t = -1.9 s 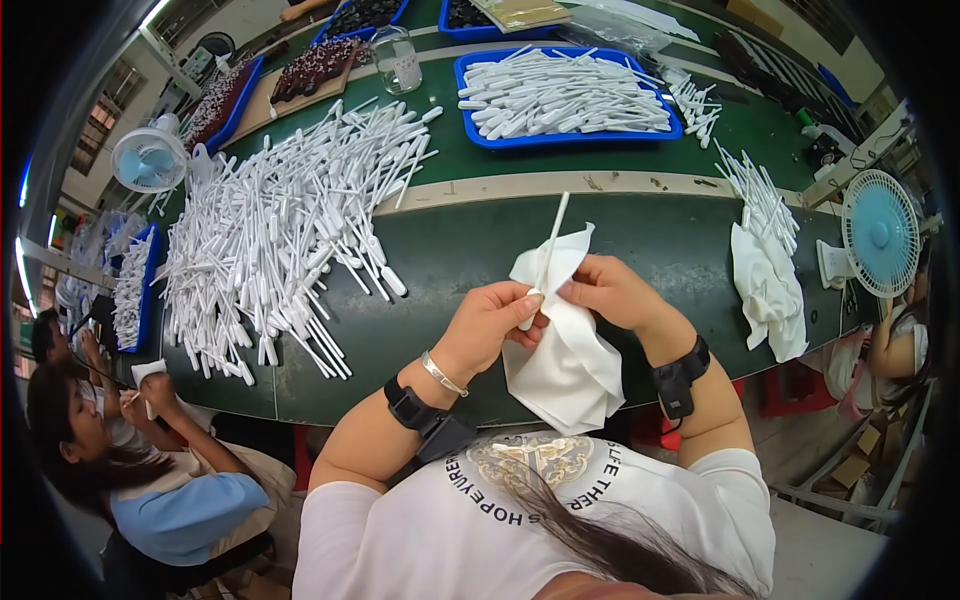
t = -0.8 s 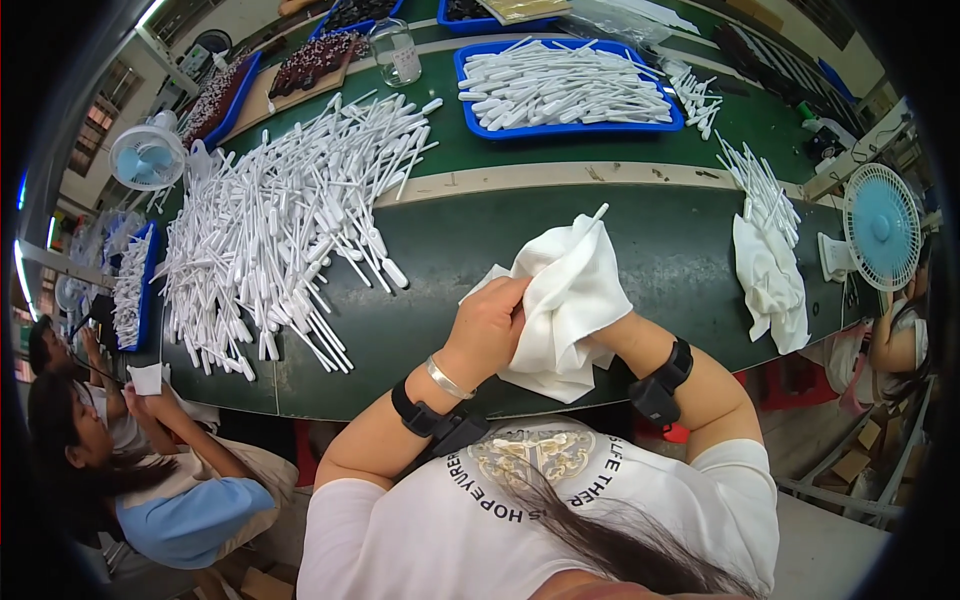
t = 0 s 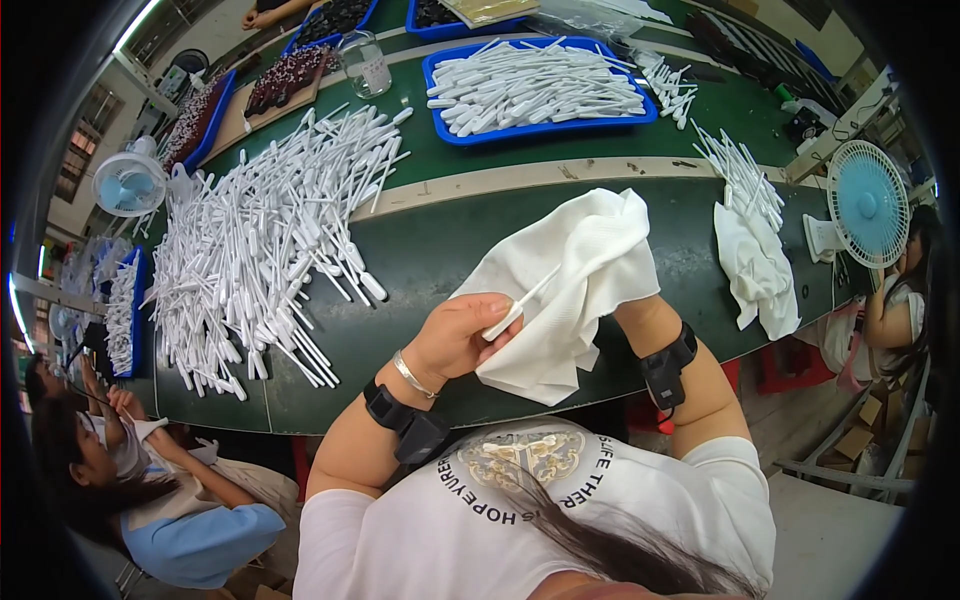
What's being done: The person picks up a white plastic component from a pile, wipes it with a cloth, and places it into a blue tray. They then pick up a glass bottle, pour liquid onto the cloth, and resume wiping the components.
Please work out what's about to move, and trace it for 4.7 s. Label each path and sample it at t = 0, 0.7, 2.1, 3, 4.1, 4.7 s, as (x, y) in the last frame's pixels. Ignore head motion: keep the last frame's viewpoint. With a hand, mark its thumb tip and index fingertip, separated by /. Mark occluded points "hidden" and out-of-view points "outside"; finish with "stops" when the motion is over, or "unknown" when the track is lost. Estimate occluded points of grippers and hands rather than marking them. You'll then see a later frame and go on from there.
white cloth: (567, 292) (541, 309) (530, 324) (535, 325) (541, 316) (537, 309)
white plastic stem with thick end: (537, 289) (530, 249) (457, 289) (446, 282) hidden hidden
left hand: (504, 303)/(515, 322) (490, 285)/(505, 303) (416, 277)/(428, 274) (398, 264)/(413, 266) (497, 45)/(500, 46) (474, 55)/(478, 58)
right hand: (592, 231)/(583, 212) (532, 273)/(523, 259) (512, 319)/(493, 278) (523, 295)/(505, 267) (548, 227)/(526, 233) (555, 221)/(529, 230)

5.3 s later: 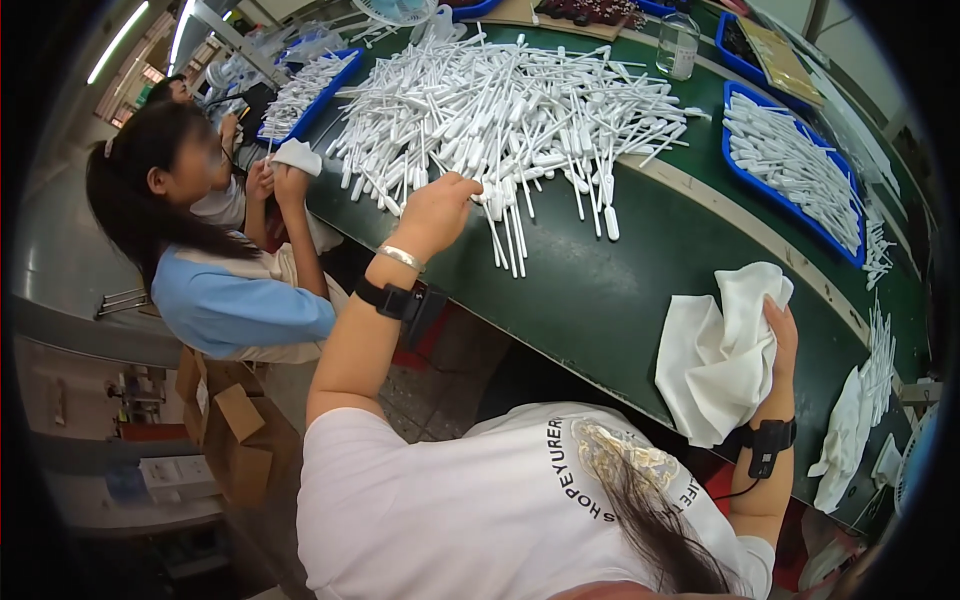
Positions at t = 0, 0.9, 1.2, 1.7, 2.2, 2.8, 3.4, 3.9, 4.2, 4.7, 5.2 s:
white cloth: (723, 354) (732, 349) (726, 350) (738, 334) (713, 341) (721, 345) (715, 339) (730, 341) (770, 359) (792, 390) (781, 355)
white plastic stem with thick end: (489, 214) (656, 203) (721, 235) (705, 230) (735, 319) (729, 278) (720, 248) (810, 288) (866, 391) (880, 383) hidden
left hand: (468, 201)/(478, 194) (648, 244)/(652, 247) (701, 238)/(708, 255) (697, 269)/(703, 269) (706, 330)/(704, 314) (700, 303)/(698, 311) (696, 277)/(698, 288) (767, 321)/(772, 318) (838, 406)/(823, 403) (868, 362)/(862, 364) (786, 408)/(821, 365)
right hand: (769, 300)/(755, 287) (791, 289)/(768, 277) (789, 295)/(774, 277) (772, 311)/(762, 287) (715, 314)/(716, 291) (731, 329)/(726, 297) (730, 370)/(722, 318) (737, 318)/(744, 274) (783, 338)/(791, 300) (815, 328)/(820, 293) (805, 322)/(800, 291)

